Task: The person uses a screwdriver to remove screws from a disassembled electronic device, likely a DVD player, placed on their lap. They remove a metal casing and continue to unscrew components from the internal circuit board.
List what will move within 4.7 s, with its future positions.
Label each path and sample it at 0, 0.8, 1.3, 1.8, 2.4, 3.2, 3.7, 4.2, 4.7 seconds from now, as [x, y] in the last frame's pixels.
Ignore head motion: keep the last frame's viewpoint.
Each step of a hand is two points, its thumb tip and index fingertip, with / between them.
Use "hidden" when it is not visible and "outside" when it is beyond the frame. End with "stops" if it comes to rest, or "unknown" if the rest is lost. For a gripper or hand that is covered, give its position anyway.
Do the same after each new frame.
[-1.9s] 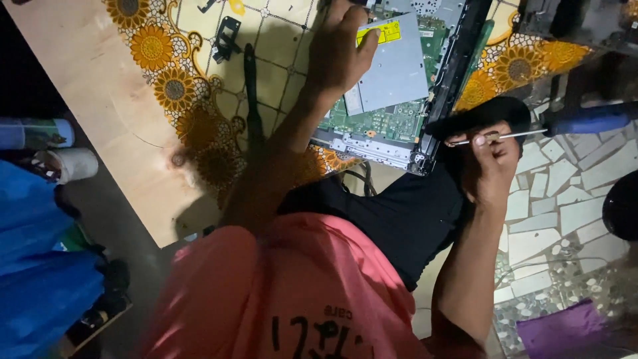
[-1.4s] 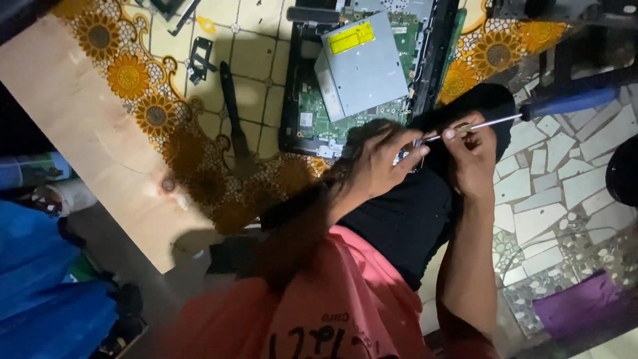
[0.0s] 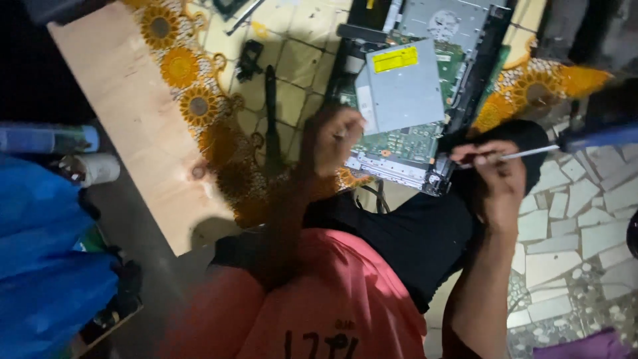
blue-handled screwdriver: [556, 147] [541, 165] [471, 148] [472, 146] [487, 147] [568, 295] [560, 312] [559, 303] [524, 235]
open laptop chassis with green circuit board: [421, 80] [403, 81] [417, 79] [419, 84] [413, 94] [515, 197] [527, 223] [521, 216] [472, 156]
left hand: [360, 124]/[364, 126] [328, 98]/[317, 83] [345, 103]/[324, 86] [342, 110]/[326, 100] [358, 91]/[331, 92] [436, 225]/[408, 193] [454, 238]/[434, 201] [451, 232]/[429, 194] [401, 170]/[384, 148]
right hand: [476, 159]/[483, 152] [488, 178]/[498, 182] [444, 154]/[441, 154] [442, 155]/[441, 155] [453, 157]/[451, 155] [517, 297]/[519, 292] [513, 308]/[510, 323] [517, 297]/[523, 297] [476, 234]/[484, 232]

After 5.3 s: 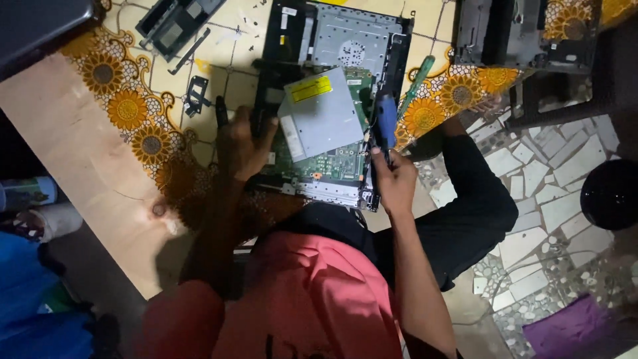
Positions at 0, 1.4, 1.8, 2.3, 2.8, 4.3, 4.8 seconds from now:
blue-handled screwdriver: [388, 140] [490, 154] [478, 149] [482, 177] [492, 187] [489, 160] [481, 146]
left hand: [275, 117]/[258, 118] [277, 131]/[254, 123] [275, 132]/[253, 122] [273, 128]/[254, 120] [275, 131]/[258, 121] [319, 143]/[309, 127] [392, 165]/[398, 178]
right hand: [376, 151]/[378, 175] [469, 170]/[453, 181] [457, 164]/[451, 161] [456, 175]/[456, 172] [475, 180]/[462, 168] [434, 164]/[431, 160] [434, 162]/[428, 147]

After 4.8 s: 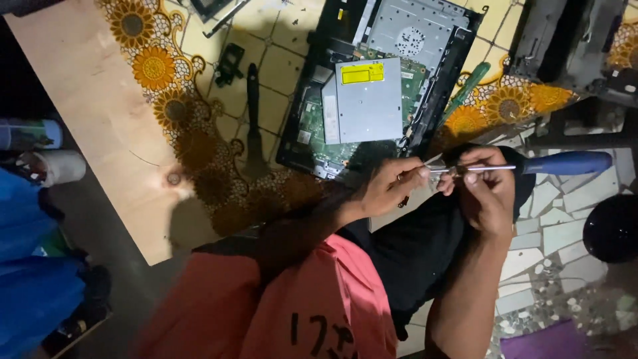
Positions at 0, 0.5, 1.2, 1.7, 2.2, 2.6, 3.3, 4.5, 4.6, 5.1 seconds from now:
blue-handled screwdriver: [523, 167] [533, 153] [532, 147] [533, 148] [548, 177] [545, 186] [541, 187] [523, 184] stops
left hand: [424, 170]/[427, 185] [421, 152]/[423, 140] [304, 13]/[308, 10] outside/[300, 1] [415, 141]/[427, 134] [420, 131]/[423, 125] [325, 103]/[336, 111] [285, 69]/[288, 58] [293, 71]/[292, 56] [301, 58]/[300, 53]
right hand: [469, 175]/[464, 158] [518, 153]/[509, 158] [507, 152]/[497, 156] [508, 151]/[495, 157] [516, 168]/[515, 164] [513, 176]/[511, 173] [515, 173]/[508, 170] [496, 173]/[497, 184] [497, 174]/[493, 188] [496, 175]/[492, 181]

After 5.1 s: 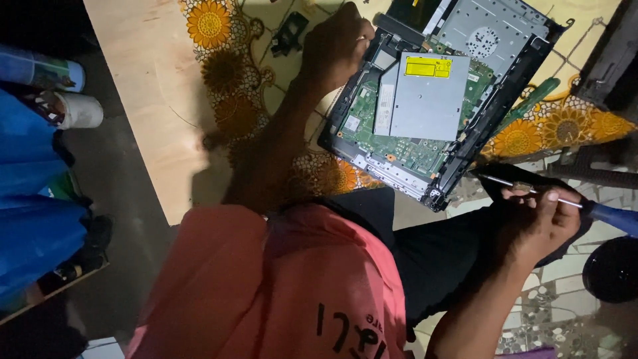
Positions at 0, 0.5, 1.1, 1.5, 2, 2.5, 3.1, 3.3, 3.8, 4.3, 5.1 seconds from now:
blue-handled screwdriver: [578, 205] [577, 205] [579, 205] [576, 203] [577, 204] [606, 294] [539, 307] [537, 302] [531, 294] [529, 291] [535, 278]
left hand: [364, 39]/[366, 33] [349, 38]/[359, 28] [347, 30]/[355, 31] [345, 46]/[354, 38] [350, 37]/[349, 43] [477, 180]/[475, 173] [484, 180]/[502, 176] [487, 179]/[501, 172] [486, 175]/[492, 166] [483, 174]/[491, 164] [481, 170]/[491, 162]
right hand: [553, 193]/[543, 199] [553, 191]/[545, 199] [554, 192]/[545, 199] [551, 191]/[544, 196] [551, 191]/[545, 197] [560, 262]/[560, 255] [518, 253]/[512, 250] [516, 255]/[509, 248] [512, 245]/[507, 238] [506, 239]/[500, 234] [514, 227]/[509, 220]

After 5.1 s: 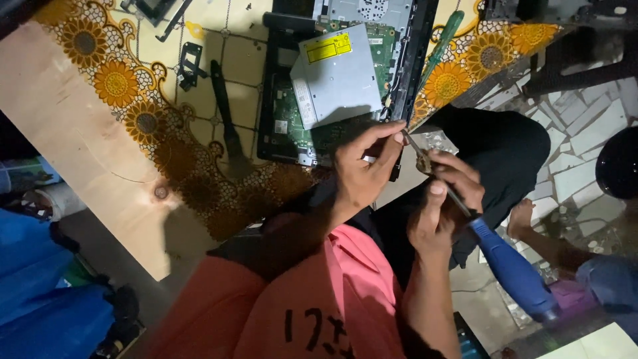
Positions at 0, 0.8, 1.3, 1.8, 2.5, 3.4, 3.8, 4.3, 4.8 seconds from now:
blue-handled screwdriver: [475, 222] [526, 200] [532, 195] [536, 184] [533, 183] [546, 127] [516, 62] [499, 59] [484, 30]
silver optical drive with yellow label: [337, 77] [341, 78] [337, 62] [353, 103] [351, 119] [359, 104] [381, 115] [373, 114] [368, 122]
left hand: [397, 133]/[403, 122] [335, 130]/[325, 56] [321, 108]/[327, 67] [326, 119]/[322, 111] [318, 129]/[315, 112] [300, 130]/[372, 134] [352, 137]/[353, 112] [370, 120]/[364, 107] [375, 119]/[371, 105]
right hand: [439, 180]/[438, 173] [482, 179]/[475, 179] [495, 178]/[484, 179] [504, 172]/[496, 176] [497, 172]/[491, 178] [521, 123]/[501, 123] [477, 47]/[461, 43] [438, 47]/[437, 55] [425, 63]/[421, 76]

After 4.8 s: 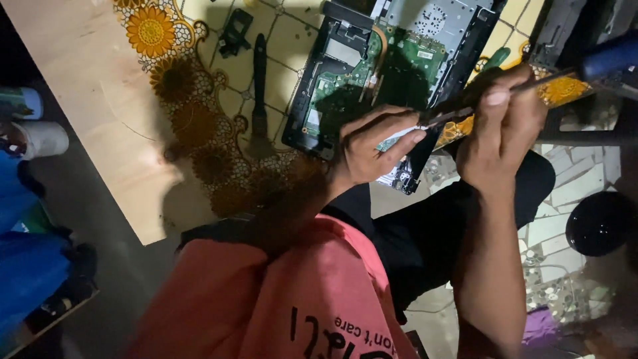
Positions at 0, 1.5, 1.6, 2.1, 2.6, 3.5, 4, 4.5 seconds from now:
blue-handled screwdriver: [563, 74] [522, 98] [523, 93] [533, 97] [517, 92] [528, 111] [528, 106] [533, 114]
silver optical drive with yellow label: [404, 133] [398, 128] [398, 129] [399, 126] [409, 124] [412, 121] stops
left hand: [420, 132]/[421, 118] [410, 123]/[412, 123] [414, 125]/[417, 121] [419, 128]/[417, 115] [413, 121]/[414, 117] [416, 123]/[413, 112] stops
right hand: [498, 91]/[483, 102] [456, 110]/[458, 114] [457, 105]/[457, 115] [463, 105]/[468, 123] [441, 109]/[439, 105] [464, 104]/[465, 116] [468, 101]/[473, 123] [465, 101]/[477, 133]

